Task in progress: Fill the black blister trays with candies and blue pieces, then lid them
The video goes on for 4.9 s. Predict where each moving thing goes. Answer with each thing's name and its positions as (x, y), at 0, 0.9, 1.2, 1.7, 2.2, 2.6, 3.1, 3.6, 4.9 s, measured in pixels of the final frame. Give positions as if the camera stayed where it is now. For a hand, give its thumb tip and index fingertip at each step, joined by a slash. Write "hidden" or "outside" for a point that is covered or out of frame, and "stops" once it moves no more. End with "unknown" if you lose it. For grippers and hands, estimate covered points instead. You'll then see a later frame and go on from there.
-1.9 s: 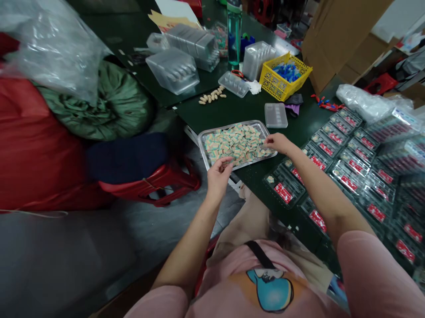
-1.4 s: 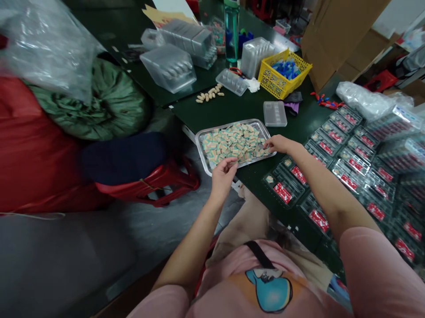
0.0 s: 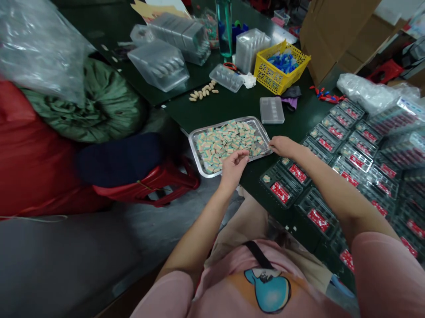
small stack of beige and green striped candies: hidden hidden (263, 143) (263, 144) (262, 144) (249, 151) (241, 154) (243, 151) (376, 155)
left hand: (248, 158)/(249, 154) (247, 157)/(247, 154) (245, 157)/(246, 154) (244, 156)/(245, 153) (246, 157)/(248, 154) (247, 157)/(244, 147) (238, 155)/(239, 150) (243, 152)/(243, 149) (305, 153)/(304, 142)
right hand: (271, 149)/(269, 149) (268, 149)/(265, 146) (268, 149)/(263, 144) (266, 146)/(262, 143) (266, 148)/(262, 145) (251, 152)/(249, 147) (243, 155)/(243, 149) (245, 153)/(246, 152) (376, 157)/(376, 156)

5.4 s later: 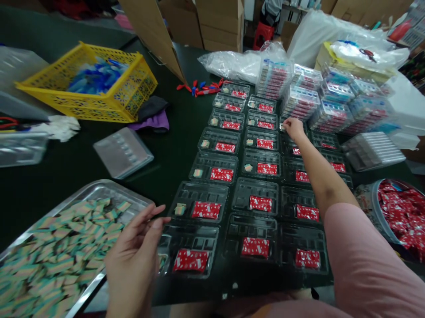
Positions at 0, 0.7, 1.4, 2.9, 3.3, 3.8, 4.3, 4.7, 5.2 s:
small stack of beige and green striped candies: hidden hidden hidden (67, 272) (49, 295) (52, 301) (73, 285) (63, 288) (60, 290)
left hand: (165, 219)/(151, 205) (54, 308)/(40, 289) outside (53, 284)/(67, 267) (39, 298)/(53, 286) (41, 305)/(55, 293) (41, 311)/(65, 290) (41, 311)/(56, 286) (45, 307)/(59, 282)
right hand: (284, 126)/(282, 126) (251, 138)/(250, 136) (146, 223)/(144, 224) (66, 274)/(81, 263) (148, 228)/(147, 232) (136, 238)/(135, 236) (78, 275)/(98, 258) (68, 282)/(76, 274) (68, 283)/(74, 278)

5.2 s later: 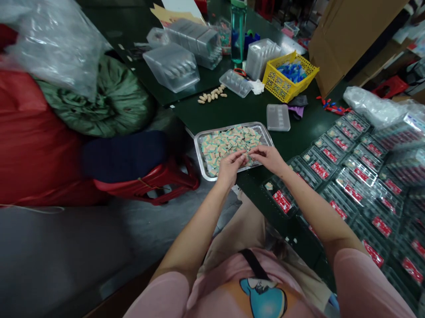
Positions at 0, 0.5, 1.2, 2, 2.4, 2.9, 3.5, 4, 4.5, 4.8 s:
small stack of beige and green striped candies: (247, 155) (241, 153) (243, 153) (262, 152) (339, 169) (387, 181) (374, 185) (376, 188) hidden hidden
left hand: (247, 156)/(245, 151) (242, 153)/(240, 149) (243, 154)/(240, 150) (264, 154)/(259, 150) (321, 171)/(315, 162) (328, 171)/(324, 162) (326, 172)/(321, 163) (320, 171)/(316, 162) (281, 155)/(276, 147) (244, 156)/(241, 150)
right hand: (252, 155)/(250, 154) (261, 159)/(263, 159) (263, 157)/(263, 157) (265, 156)/(265, 154) (339, 169)/(338, 169) (387, 182)/(386, 183) (374, 186)/(373, 186) (378, 190)/(377, 188) (386, 191)/(385, 191) (309, 167)/(306, 165)

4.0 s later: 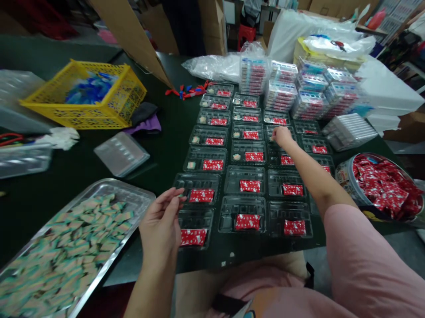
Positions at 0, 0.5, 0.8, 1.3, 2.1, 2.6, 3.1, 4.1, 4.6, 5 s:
small stack of beige and green striped candies: hidden hidden hidden hidden hidden (63, 266) (55, 272) (42, 284) (47, 283) (53, 269)
left hand: (181, 197)/(174, 190) (98, 241)/(91, 232) (35, 303)/(38, 287) (85, 285)/(82, 271) (49, 302)/(32, 294) (63, 276)/(49, 269) (52, 286)/(41, 276) (34, 304)/(24, 295) (55, 285)/(46, 277) (51, 278)/(52, 268)
right hand: (274, 138)/(274, 137) (273, 139)/(274, 138) (195, 185)/(192, 184) (132, 224)/(126, 219) (139, 218)/(138, 216) (63, 267)/(76, 253) (58, 278)/(73, 259) (43, 283)/(65, 256) (37, 291)/(59, 273) (44, 283)/(35, 270)

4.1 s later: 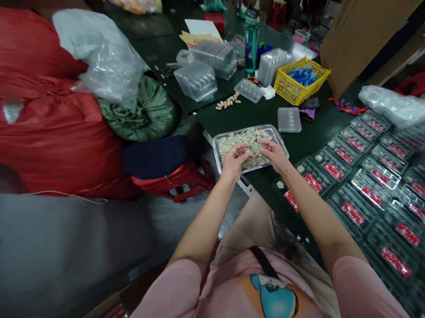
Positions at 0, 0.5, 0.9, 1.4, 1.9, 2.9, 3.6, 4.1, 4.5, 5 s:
small stack of beige and green striped candies: (253, 148) (250, 149) (254, 146) (315, 157) outside outside outside hidden hidden hidden
left hand: (252, 154)/(246, 146) (253, 153)/(249, 146) (254, 149)/(251, 144) (318, 164)/(310, 155) (353, 188)/(350, 180) (361, 179)/(361, 170) (350, 178)/(353, 170) (308, 172)/(304, 164) (242, 160)/(241, 153) (233, 160)/(237, 156)
right hand: (258, 149)/(258, 144) (252, 149)/(252, 149) (251, 148)/(251, 140) (313, 159)/(315, 150) outside outside outside outside (323, 159)/(319, 155) (270, 155)/(268, 154)

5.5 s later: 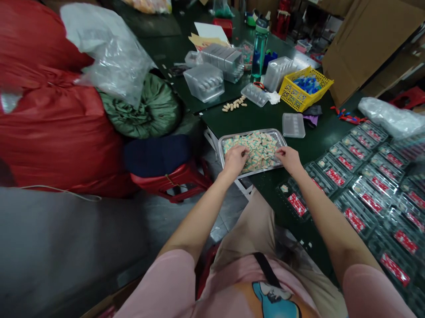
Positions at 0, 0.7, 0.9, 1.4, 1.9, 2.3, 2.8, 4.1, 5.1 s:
small stack of beige and green striped candies: hidden hidden hidden hidden (252, 154) (253, 155) (254, 155) (252, 154) (269, 151)
left hand: (246, 155)/(249, 154) (243, 160)/(249, 155) (243, 159)/(248, 156) (243, 158)/(243, 154) (249, 157)/(247, 151) (248, 157)/(247, 151) (248, 157)/(246, 150) (252, 157)/(248, 149) (265, 154)/(262, 148)
right hand: (277, 156)/(275, 155) (254, 160)/(254, 159) (256, 160)/(257, 159) (257, 155)/(257, 154) (255, 153)/(257, 151) (256, 153)/(257, 152) (259, 154)/(261, 153) (255, 154)/(251, 153) (267, 154)/(265, 149)

